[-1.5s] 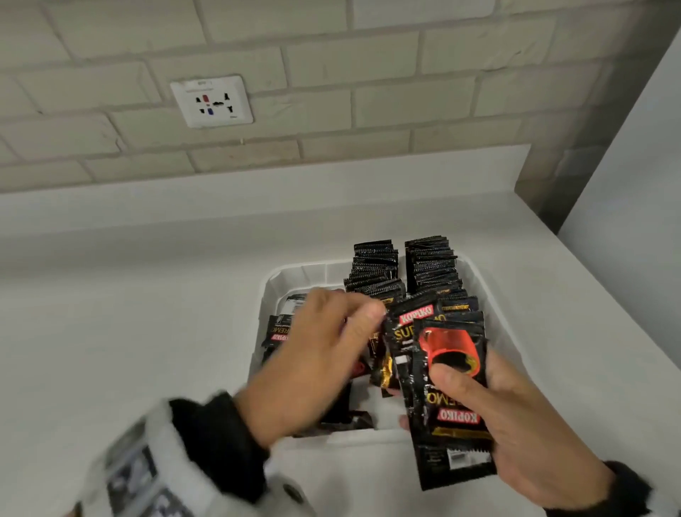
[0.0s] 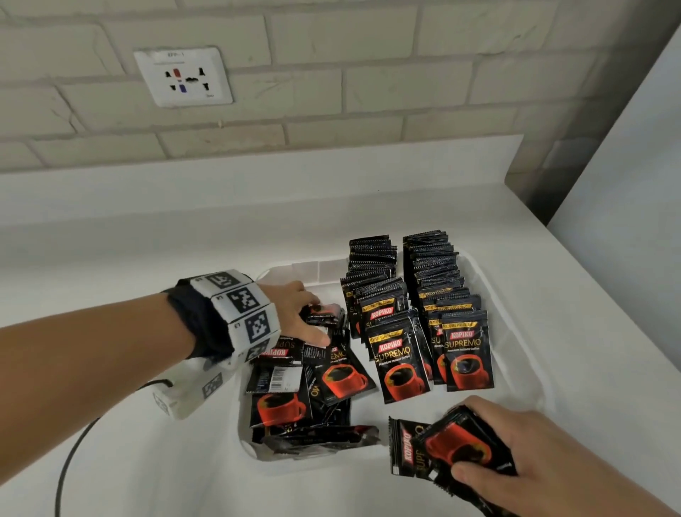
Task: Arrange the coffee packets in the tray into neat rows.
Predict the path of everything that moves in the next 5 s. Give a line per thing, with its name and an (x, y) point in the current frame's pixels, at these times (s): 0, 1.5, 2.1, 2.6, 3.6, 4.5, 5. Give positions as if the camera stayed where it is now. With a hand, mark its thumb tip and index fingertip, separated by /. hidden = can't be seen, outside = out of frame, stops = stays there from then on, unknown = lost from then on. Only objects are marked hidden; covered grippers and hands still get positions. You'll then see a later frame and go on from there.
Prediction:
fanned bunch of black coffee packets: (447, 453) (530, 414) (478, 371) (483, 361) (412, 368) (365, 385) (380, 370)
small bunch of black coffee packets: (322, 318) (347, 316) (401, 430) (484, 380) hidden hidden hidden
left hand: (331, 337)/(319, 300) (346, 305)/(373, 300) (462, 346)/(463, 312) (448, 328)/(515, 217) (441, 340)/(417, 294) (348, 334)/(364, 301) (388, 349)/(372, 296)
right hand: (435, 454)/(425, 419) (558, 448)/(475, 356) (471, 348)/(442, 304) (451, 325)/(452, 283) (445, 325)/(415, 282) (402, 348)/(398, 375) (413, 322)/(405, 350)

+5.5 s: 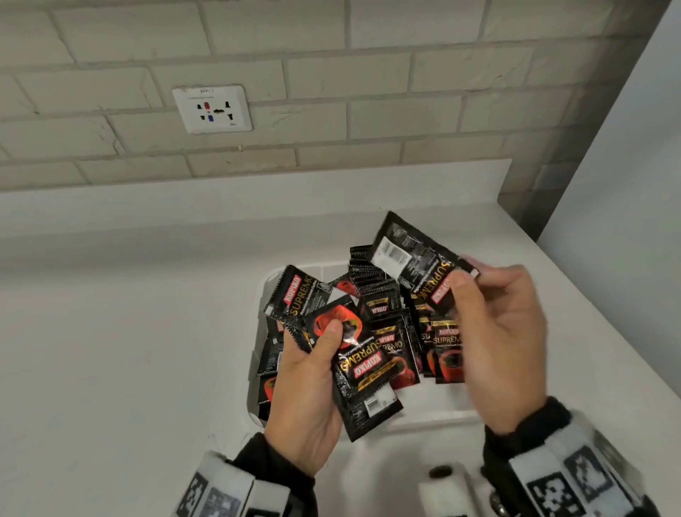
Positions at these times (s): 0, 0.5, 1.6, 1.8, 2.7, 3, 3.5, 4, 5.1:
fanned bunch of black coffee packets: (340, 346) (327, 332) (302, 315) (299, 325) (333, 363) (296, 311) (308, 291) (305, 361) (284, 336)
pair of black Kopiko packets: hidden hidden (366, 334) (411, 295) (353, 280) (328, 353) (343, 336) (373, 316) (346, 336)
left hand: (343, 318)/(339, 289) (347, 316)/(357, 294) (330, 310)/(328, 283) (316, 306)/(321, 278) (352, 315)/(353, 297) (332, 310)/(343, 346) (343, 312)/(375, 313) (315, 339)/(336, 331) (326, 337)/(327, 314)
right hand: (456, 269)/(472, 278) (340, 394)/(341, 391) (360, 359)/(359, 333) (398, 314)/(396, 298) (351, 291)/(326, 290) (322, 353)/(302, 337) (342, 347)/(319, 313) (373, 326)/(353, 295) (362, 347)/(352, 316)

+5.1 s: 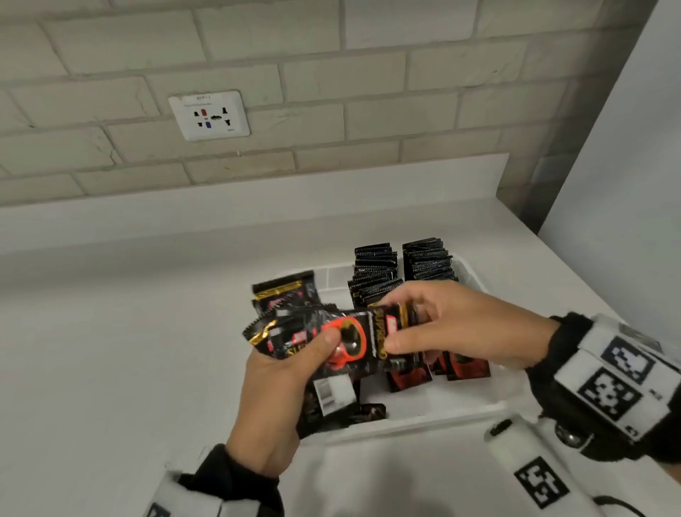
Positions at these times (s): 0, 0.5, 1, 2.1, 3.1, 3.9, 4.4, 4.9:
fanned bunch of black coffee packets: (298, 341) (171, 312) (181, 321) (244, 330) (349, 333) (372, 338) (364, 333) (358, 327)
pair of black Kopiko packets: (364, 338) (312, 235) (315, 276) stops
few black Kopiko packets: hidden hidden hidden hidden (424, 345) (447, 318) (409, 347) (414, 340)
left hand: (341, 339)/(339, 316) (196, 284)/(205, 277) (202, 303)/(206, 286) (261, 312)/(279, 295) (379, 333)/(379, 306) (389, 318)/(401, 314) (412, 351)/(408, 327) (419, 344)/(403, 306)
right hand: (377, 348)/(365, 317) (321, 226)/(313, 214) (306, 258)/(304, 252) (320, 269)/(320, 262) (426, 350)/(407, 338) (436, 329)/(454, 324) (410, 361)/(400, 330) (407, 335)/(394, 288)

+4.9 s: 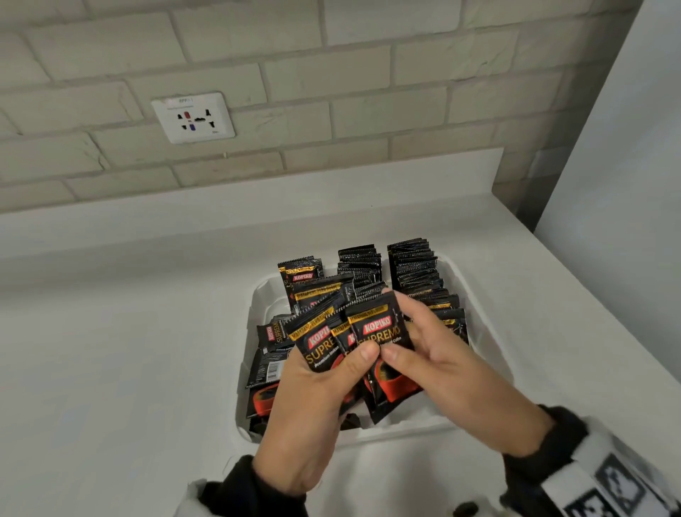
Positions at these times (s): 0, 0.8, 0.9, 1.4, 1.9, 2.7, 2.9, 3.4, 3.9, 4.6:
fanned bunch of black coffee packets: (322, 336) (328, 341) (324, 342) (326, 339) (157, 291) (171, 317) (174, 319) (183, 321) (182, 321) (294, 326)
few black Kopiko packets: (381, 350) (398, 351) (395, 349) (384, 359) (314, 278) (298, 303) (299, 304) (306, 298) (305, 292) (286, 293)
left hand: (383, 355)/(371, 314) (381, 366)/(365, 324) (378, 362)/(360, 324) (365, 362)/(352, 332) (211, 291)/(207, 278) (216, 314)/(211, 303) (212, 322)/(214, 305) (222, 323)/(222, 313) (221, 321)/(218, 310) (303, 327)/(310, 299)
right hand: (374, 344)/(363, 295) (390, 349)/(390, 305) (383, 348)/(386, 307) (369, 358)/(393, 269) (303, 271)/(292, 248) (293, 293)/(293, 290) (293, 290)/(289, 282) (293, 289)/(287, 269) (299, 258)/(290, 258) (298, 345)/(310, 315)

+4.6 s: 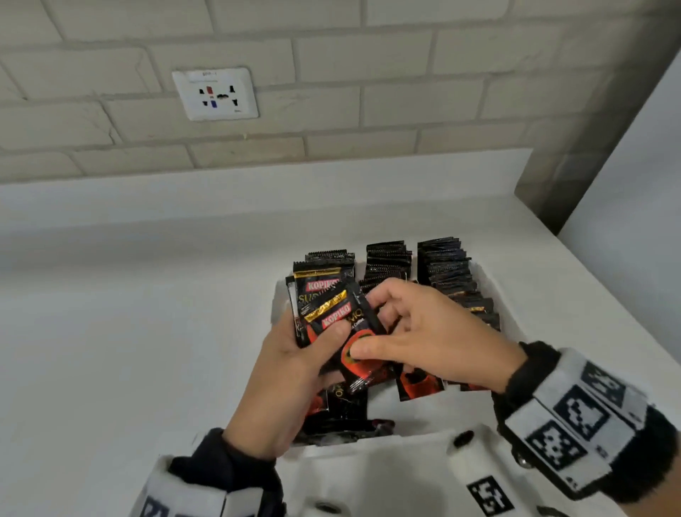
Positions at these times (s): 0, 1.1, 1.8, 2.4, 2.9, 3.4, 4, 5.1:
fanned bunch of black coffee packets: (335, 325) (354, 324) (345, 345) (341, 351) (293, 327) (333, 329) (326, 348) (319, 267)
pair of black Kopiko packets: hidden (397, 324) (388, 348) (386, 369) (342, 248) (323, 292) (326, 305) (324, 305)
left hand: (348, 327)/(351, 296) (406, 353)/(391, 312) (389, 381)/(390, 340) (377, 388)/(373, 343) (300, 334)/(302, 342) (330, 346)/(335, 314) (323, 358)/(327, 329) (335, 286)/(347, 259)
right hand: (341, 346)/(351, 314) (387, 330)/(384, 304) (391, 338)/(370, 273) (380, 363)/(370, 328) (332, 233)/(320, 212) (310, 272)/(299, 261) (311, 291)/(301, 277) (340, 269)/(339, 266)

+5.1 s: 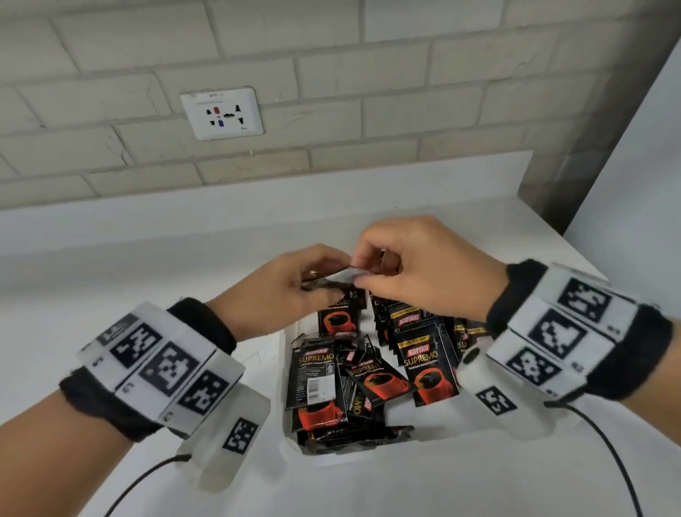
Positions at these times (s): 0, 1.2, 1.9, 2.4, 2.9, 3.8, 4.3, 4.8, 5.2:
fanned bunch of black coffee packets: (332, 277) (340, 311) stops
loose pile of black coffee packets: (332, 400) (332, 400) (330, 402) (333, 401) (332, 400) (335, 400) (343, 402) (350, 400) (344, 394)
single black Kopiko packet: (380, 381) (380, 381) hidden hidden hidden hidden (395, 380) (410, 394) (410, 394)
left hand: (349, 295)/(359, 268) (324, 294)/(325, 292) (330, 290)/(339, 270) (328, 290)/(335, 271) (327, 292)/(331, 275) (345, 391)/(350, 354) (368, 368)/(350, 331) (343, 344)/(344, 338) (333, 314)/(343, 311)
right hand: (354, 278)/(352, 275) (453, 406)/(424, 378) (341, 433)/(309, 328) (312, 416)/(319, 336) (314, 404)/(317, 328) (344, 395)/(335, 337) (400, 385)/(373, 336) (434, 414)/(423, 362) (437, 417)/(428, 364)

